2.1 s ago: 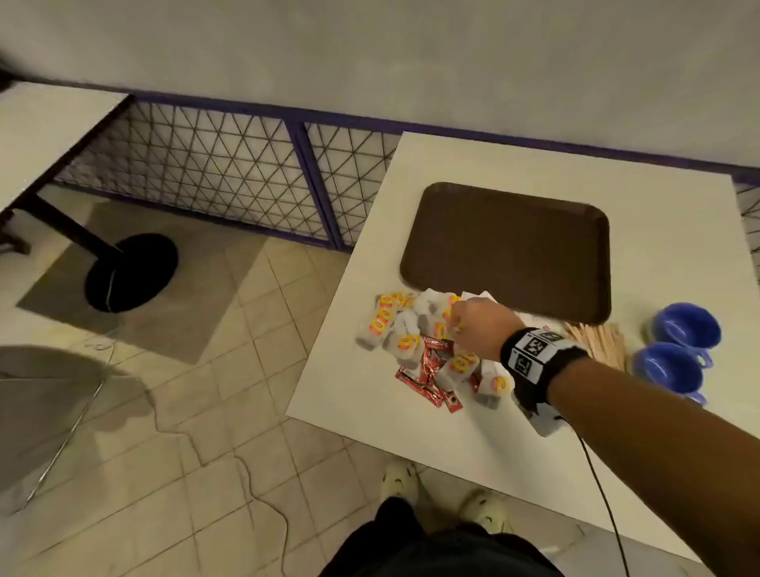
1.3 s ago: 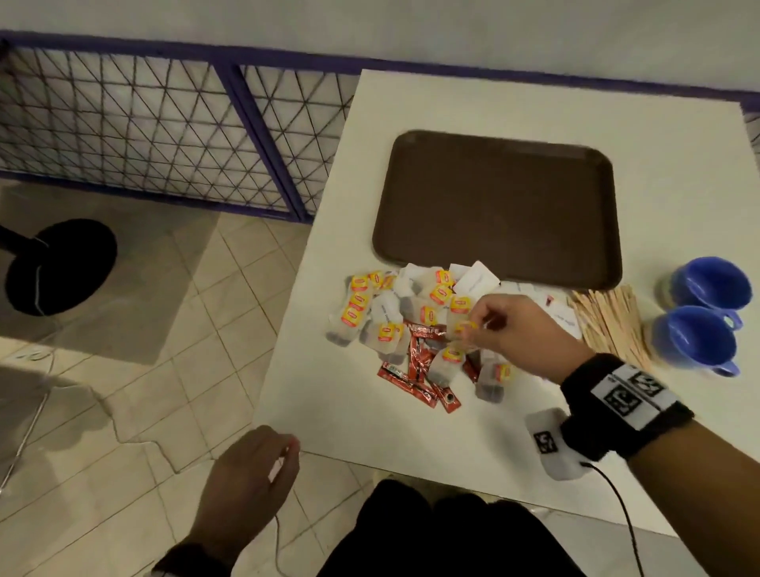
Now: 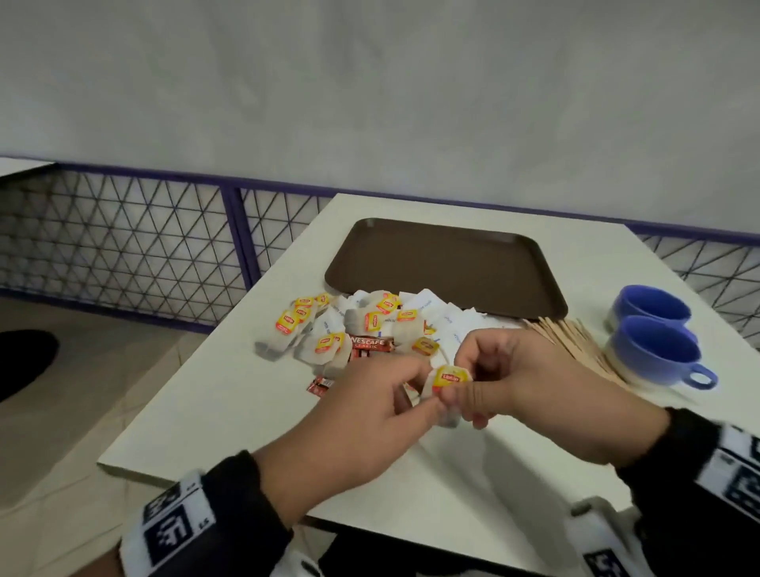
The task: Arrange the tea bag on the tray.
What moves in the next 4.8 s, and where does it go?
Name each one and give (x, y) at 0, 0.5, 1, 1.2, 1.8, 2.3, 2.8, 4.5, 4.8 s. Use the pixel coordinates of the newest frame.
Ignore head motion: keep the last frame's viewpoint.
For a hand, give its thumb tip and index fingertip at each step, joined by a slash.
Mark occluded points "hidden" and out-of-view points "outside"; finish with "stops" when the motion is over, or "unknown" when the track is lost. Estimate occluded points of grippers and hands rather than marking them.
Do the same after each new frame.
Lipton tea bag: (446, 390) (402, 338) (395, 251) (395, 244) (393, 214) (437, 282) (453, 298) (369, 236) (362, 238)
left hand: (453, 405)/(439, 405) (403, 346)/(382, 355) (401, 250)/(396, 253) (399, 242)/(396, 244) (321, 258)/(323, 254) (319, 265)/(320, 265) (318, 274)/(319, 276) (317, 279)/(316, 270) (313, 278)/(309, 272)
right hand: (446, 401)/(465, 391) (466, 283)/(485, 307) (402, 234)/(400, 241) (387, 238)/(391, 240) (388, 213)/(394, 214) (425, 274)/(430, 266) (441, 293)/(446, 280) (370, 234)/(373, 233) (362, 233)/(374, 230)

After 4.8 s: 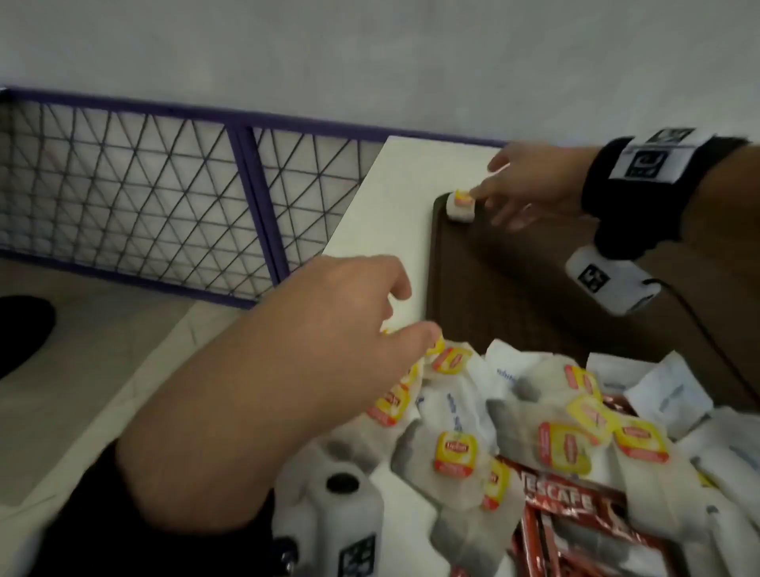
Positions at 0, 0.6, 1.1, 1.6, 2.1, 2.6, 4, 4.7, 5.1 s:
Lipton tea bag: (599, 537) (599, 537) (599, 537) (599, 537) (599, 551) outside (705, 567) (641, 490) hidden
left hand: (455, 321)/(425, 292) (649, 536)/(597, 472) outside outside outside outside outside outside unknown
right hand: (467, 198)/(480, 193) outside outside outside outside outside outside outside unknown

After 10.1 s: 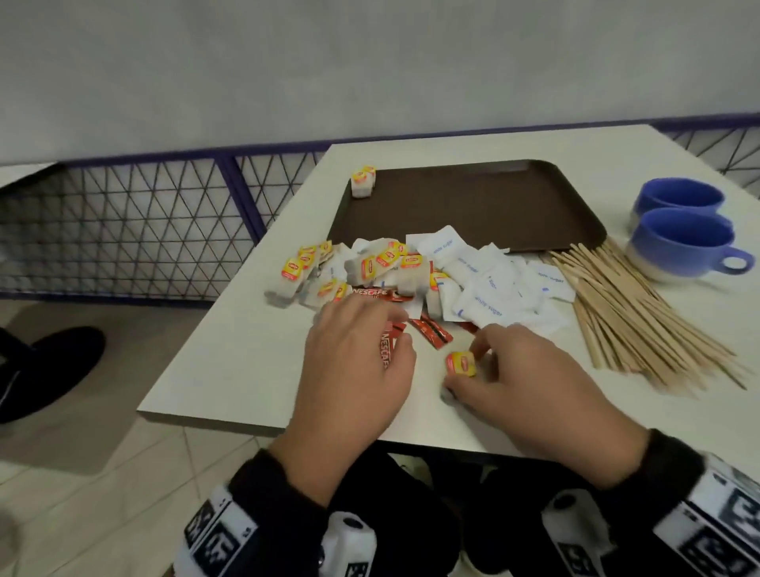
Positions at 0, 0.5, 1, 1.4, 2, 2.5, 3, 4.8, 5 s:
Lipton tea bag: (458, 372) (464, 389) (479, 380) (484, 375) (470, 381) (472, 379) (473, 375) hidden hidden
Lipton tea bag: (412, 274) (412, 274) (445, 303) (465, 362) (469, 369) (474, 366) (474, 365) hidden hidden
left hand: (405, 335)/(410, 313) (450, 305)/(431, 280) (450, 341)/(461, 303) (483, 407)/(459, 323) (481, 373)/(479, 369) (460, 362)/(478, 370) (469, 367)/(478, 365) unknown
right hand: (439, 377)/(469, 361) (454, 398)/(474, 391) (487, 390)/(497, 387) (496, 389)/(492, 337) (487, 392)/(493, 351) (492, 378)/(502, 382) (497, 375)/(504, 376) unknown

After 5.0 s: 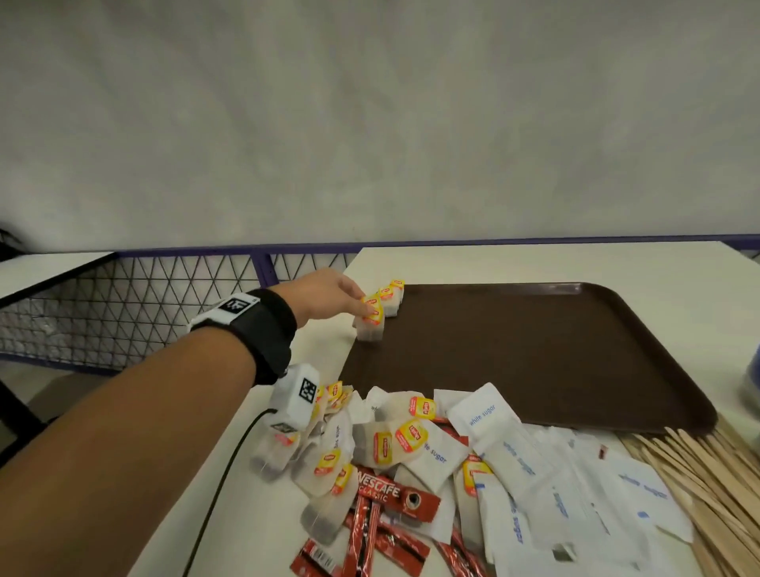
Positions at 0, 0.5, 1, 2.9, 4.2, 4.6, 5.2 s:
Lipton tea bag: (275, 451) (275, 451) (275, 451) hidden outside outside outside
Lipton tea bag: (306, 416) (306, 416) (306, 416) hidden outside outside outside

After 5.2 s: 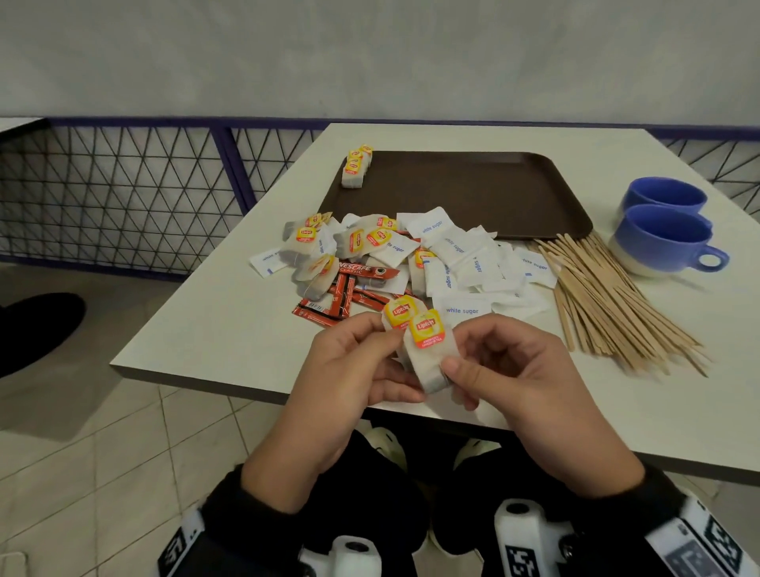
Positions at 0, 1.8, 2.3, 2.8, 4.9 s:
Lipton tea bag: (431, 349) (339, 153) hidden hidden (347, 191)
Lipton tea bag: (401, 319) (335, 137) hidden hidden (349, 182)
left hand: (400, 328)/(418, 334) (348, 138)/(339, 117) unknown
right hand: (446, 365)/(450, 357) (438, 360)/(447, 335) unknown

